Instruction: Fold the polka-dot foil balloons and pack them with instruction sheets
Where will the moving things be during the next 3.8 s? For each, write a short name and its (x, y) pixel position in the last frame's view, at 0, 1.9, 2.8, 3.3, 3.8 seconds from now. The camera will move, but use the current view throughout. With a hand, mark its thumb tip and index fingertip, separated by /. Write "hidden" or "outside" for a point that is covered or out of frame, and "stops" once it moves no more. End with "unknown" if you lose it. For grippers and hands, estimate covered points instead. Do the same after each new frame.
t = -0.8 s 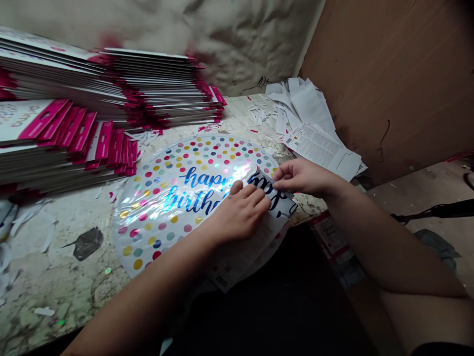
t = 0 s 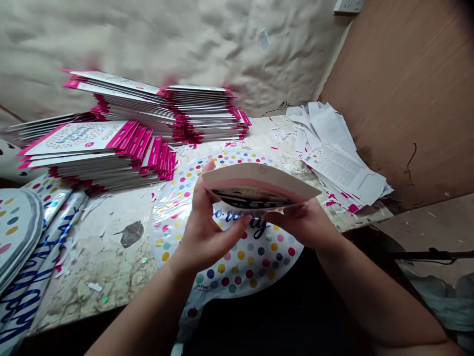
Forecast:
white printed packaging sleeve with pink header: (259, 184) (233, 207) (242, 217) (245, 267) (254, 282)
left hand: (249, 221)/(217, 170) (229, 258)/(238, 268) (225, 243)/(235, 235) (236, 275)/(232, 278) (240, 282)/(242, 281)
right hand: (266, 216)/(261, 193) (316, 222)/(316, 217) (254, 252)/(244, 238) (256, 291)/(240, 279) (244, 287)/(234, 281)

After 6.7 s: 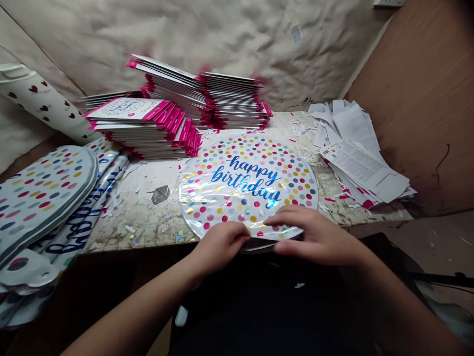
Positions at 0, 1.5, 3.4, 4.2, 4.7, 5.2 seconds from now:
polka-dot foil birthday balloon: (248, 186) (250, 172) (220, 165) (215, 162) (250, 133) (271, 162)
left hand: (250, 237)/(253, 241) (198, 189)/(204, 196) unknown
right hand: (298, 313)/(284, 276) (302, 170)/(303, 174) (206, 181)/(202, 183) (211, 182)/(211, 180) (286, 135)/(277, 124) (305, 185)/(292, 172)

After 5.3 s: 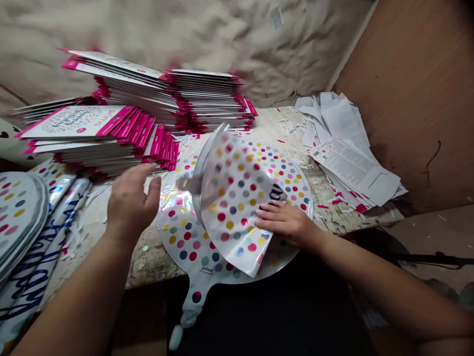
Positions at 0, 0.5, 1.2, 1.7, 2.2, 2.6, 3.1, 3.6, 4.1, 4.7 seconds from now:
polka-dot foil birthday balloon: (237, 203) (240, 224) (241, 223) (242, 225) (239, 216) (234, 212) (234, 211) (252, 225) (253, 244) (238, 204)
left hand: (162, 180)/(159, 166) (262, 211)/(269, 193) (274, 209)/(281, 192) (276, 209)/(280, 190) (233, 213)/(239, 194) (236, 245)/(247, 222) (245, 258)/(244, 226) (235, 235)/(245, 214) (232, 245)/(244, 237) (235, 208)/(228, 217)
right hand: (272, 229)/(256, 227) (286, 223)/(271, 213) (287, 226)/(298, 218) (280, 251)/(264, 248) (281, 199)/(284, 211) (278, 191)/(279, 201) (264, 207)/(270, 184) (277, 242)/(272, 215) (274, 241)/(262, 239) (246, 203)/(246, 186)

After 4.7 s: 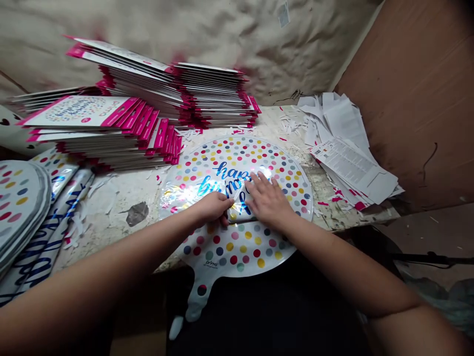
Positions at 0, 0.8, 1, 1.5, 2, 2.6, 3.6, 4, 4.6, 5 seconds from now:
polka-dot foil birthday balloon: (241, 198) (236, 197) (249, 236) (249, 242) (279, 270) (310, 194) (301, 187) (299, 190) hidden hidden
white printed packaging sleeve with pink header: (354, 169) (360, 166) (310, 172) (379, 160) (327, 181) (263, 207) (259, 225) (260, 226) (266, 227) (287, 187)
left hand: (238, 202)/(231, 210) (228, 208)/(233, 198) (223, 242)/(240, 235) (217, 257)/(233, 243) (242, 267)/(261, 271) (265, 198)/(265, 197) (289, 212)/(278, 197) (282, 209)/(280, 206) (282, 200)/(281, 200) (270, 184)/(268, 165)
right hand: (249, 197)/(248, 181) (318, 161)/(330, 147) (296, 187)/(287, 175) (350, 153)/(347, 147) unknown

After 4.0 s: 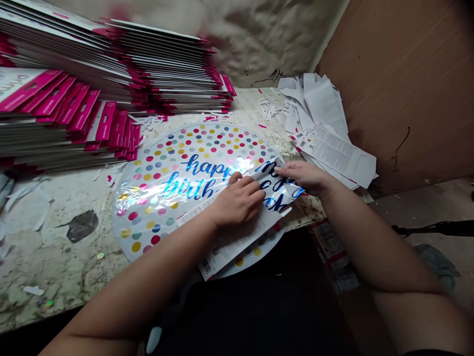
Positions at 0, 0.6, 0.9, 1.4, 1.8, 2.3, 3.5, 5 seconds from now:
white printed packaging sleeve with pink header: (233, 229) (237, 232) (253, 189) (232, 222) (238, 236) (239, 237) (225, 207) (221, 207)
left hand: (259, 207)/(257, 203) (258, 197)/(257, 197) (237, 185)/(233, 161) (216, 212)/(216, 198) (225, 226)/(226, 244) (226, 227)/(228, 246) (215, 260)/(223, 240) (205, 232)/(210, 238)
right hand: (273, 176)/(275, 179) (262, 195)/(266, 195) (262, 198)/(254, 176) (255, 179)/(251, 174) (229, 214)/(224, 216) (234, 215)/(229, 218) (242, 259)/(230, 244) (216, 252)/(216, 233)

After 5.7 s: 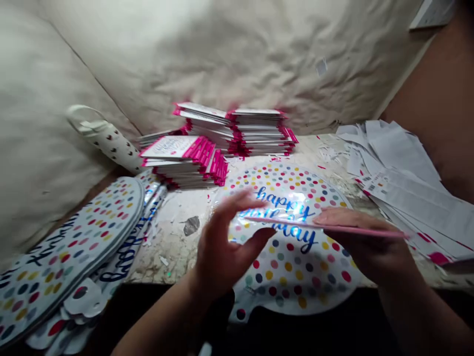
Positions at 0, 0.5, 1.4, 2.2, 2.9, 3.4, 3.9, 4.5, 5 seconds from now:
white printed packaging sleeve with pink header: (318, 226) (162, 146) (168, 145) stops
polka-dot foil birthday balloon: (285, 232) (285, 232) (282, 226) (283, 226) (276, 195) (267, 194) (276, 198) (272, 198) (245, 199)
left hand: (274, 242)/(284, 226) (157, 157)/(166, 149) (272, 270)/(263, 270) (231, 262)/(249, 250) (229, 208)/(226, 216) (259, 236)/(256, 215) (270, 238)/(269, 217) (300, 243)/(289, 214) unknown
right hand: (326, 239)/(318, 226) (310, 253)/(301, 240) (320, 307)/(301, 265) (317, 284)/(296, 256) (338, 194)/(340, 203) (326, 187)/(333, 190) (315, 221)/(322, 204) (335, 194)/(351, 183) (230, 239)/(227, 217)

